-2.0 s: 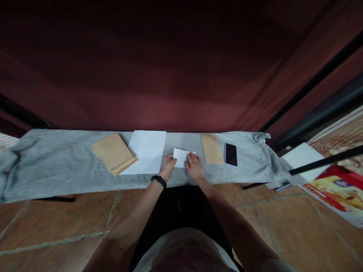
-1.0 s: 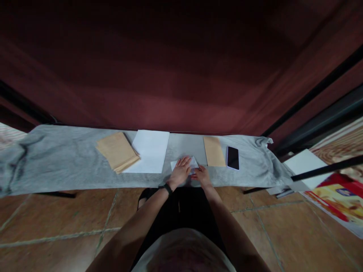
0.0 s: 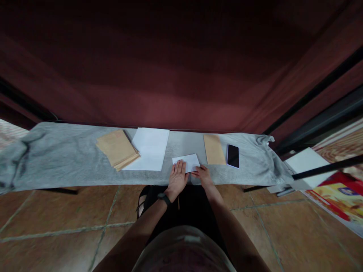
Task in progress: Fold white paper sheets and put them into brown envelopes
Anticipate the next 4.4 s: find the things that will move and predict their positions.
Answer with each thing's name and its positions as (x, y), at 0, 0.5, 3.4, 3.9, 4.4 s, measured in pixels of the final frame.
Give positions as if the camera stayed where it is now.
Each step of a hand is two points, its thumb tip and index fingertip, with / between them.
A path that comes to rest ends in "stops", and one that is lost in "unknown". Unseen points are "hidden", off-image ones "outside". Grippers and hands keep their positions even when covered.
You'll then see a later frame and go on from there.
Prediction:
brown envelope: (120, 149) (120, 149) (121, 152) (160, 168) (165, 170)
left hand: (187, 174)/(186, 163) (184, 174)/(186, 164) (133, 166)/(125, 170) (179, 181)/(174, 180) (182, 187)/(180, 191)

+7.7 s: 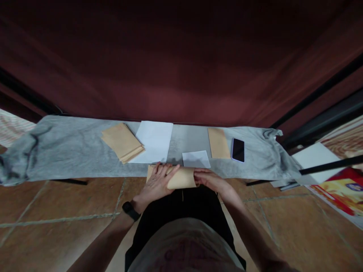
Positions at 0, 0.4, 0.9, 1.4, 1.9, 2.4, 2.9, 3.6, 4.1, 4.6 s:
folded white paper sheet: (196, 159) (195, 160) (201, 150) (192, 162) (195, 164) (196, 160) (198, 162) (202, 161) hidden hidden
brown envelope: (172, 178) (161, 170) (160, 169) (161, 170) (162, 169) (174, 165) (177, 165) (180, 162) (188, 152) (192, 146)
left hand: (172, 187)/(178, 166) (163, 179)/(160, 158) (163, 180)/(159, 158) (163, 179)/(160, 157) (165, 178)/(161, 155) (176, 176)/(177, 153) (177, 176)/(181, 154) (179, 172)/(184, 152) (192, 167)/(189, 165) (189, 162)/(184, 153)
right hand: (195, 169)/(192, 170) (200, 162)/(208, 157) (209, 155)/(207, 154) (202, 162)/(199, 159) (205, 163)/(202, 162) (192, 165)/(189, 163) (195, 166)/(194, 168) (198, 163)/(199, 162) (200, 161)/(201, 163) (197, 159)/(198, 162)

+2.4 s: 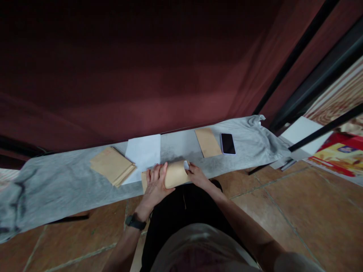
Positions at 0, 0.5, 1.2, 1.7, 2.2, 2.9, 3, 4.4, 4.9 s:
brown envelope: (166, 176) (169, 175) (171, 172) (178, 159) (181, 152) (180, 154) stops
left hand: (171, 187)/(165, 164) (173, 186)/(170, 163) (174, 182)/(173, 161) (185, 173)/(182, 172) (181, 168)/(175, 161) (178, 174)/(177, 164) (178, 174)/(177, 164) (188, 160)/(188, 152) (192, 182)/(191, 170)
right hand: (184, 171)/(181, 170) (187, 171)/(187, 174) (190, 168)/(190, 166) (192, 165)/(194, 167) (188, 164)/(190, 166) unknown

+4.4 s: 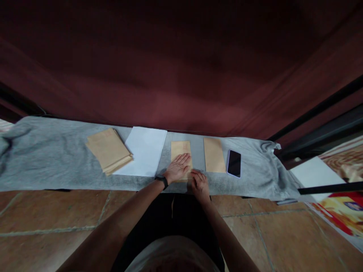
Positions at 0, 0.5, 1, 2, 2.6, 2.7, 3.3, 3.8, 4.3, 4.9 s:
left hand: (189, 167)/(191, 158) (187, 193)/(190, 180) (187, 196)/(192, 180) (186, 190)/(188, 182) (189, 159)/(188, 149) (189, 157)/(188, 147) (186, 166)/(187, 156) (181, 183)/(184, 172) (175, 183)/(182, 177) (175, 181)/(180, 175)
right hand: (194, 179)/(189, 175) (187, 173)/(183, 166) (178, 156)/(177, 147) (186, 180)/(184, 169) (183, 184)/(185, 170) (183, 184)/(185, 170) (183, 183)/(185, 170) (183, 183)/(186, 170) (184, 183)/(186, 170) (189, 178)/(185, 174)

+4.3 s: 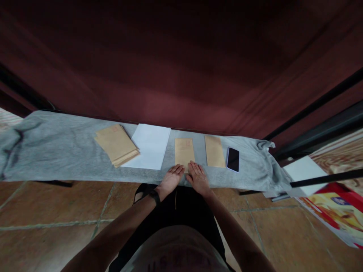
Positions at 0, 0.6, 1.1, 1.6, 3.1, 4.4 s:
left hand: (179, 176)/(185, 171) (180, 174)/(184, 169) (181, 177)/(184, 170) (193, 167)/(193, 158) (187, 181)/(189, 169) (182, 188)/(182, 172)
right hand: (187, 176)/(189, 165) (192, 171)/(188, 169) (185, 182)/(184, 172) (188, 182)/(187, 173) (189, 181)/(188, 171) (191, 180)/(191, 171)

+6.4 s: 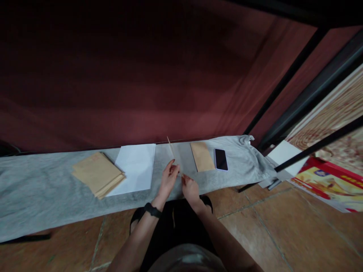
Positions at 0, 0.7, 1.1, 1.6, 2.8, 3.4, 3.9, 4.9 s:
brown envelope: (174, 157) (173, 173) (173, 174) (172, 173) (175, 170) stops
left hand: (176, 168)/(176, 162) (174, 170)/(172, 162) (171, 163)/(169, 156) (182, 172)/(182, 164) (173, 192)/(181, 184) (170, 194)/(178, 185) (176, 199)/(179, 188) (175, 200)/(181, 187)

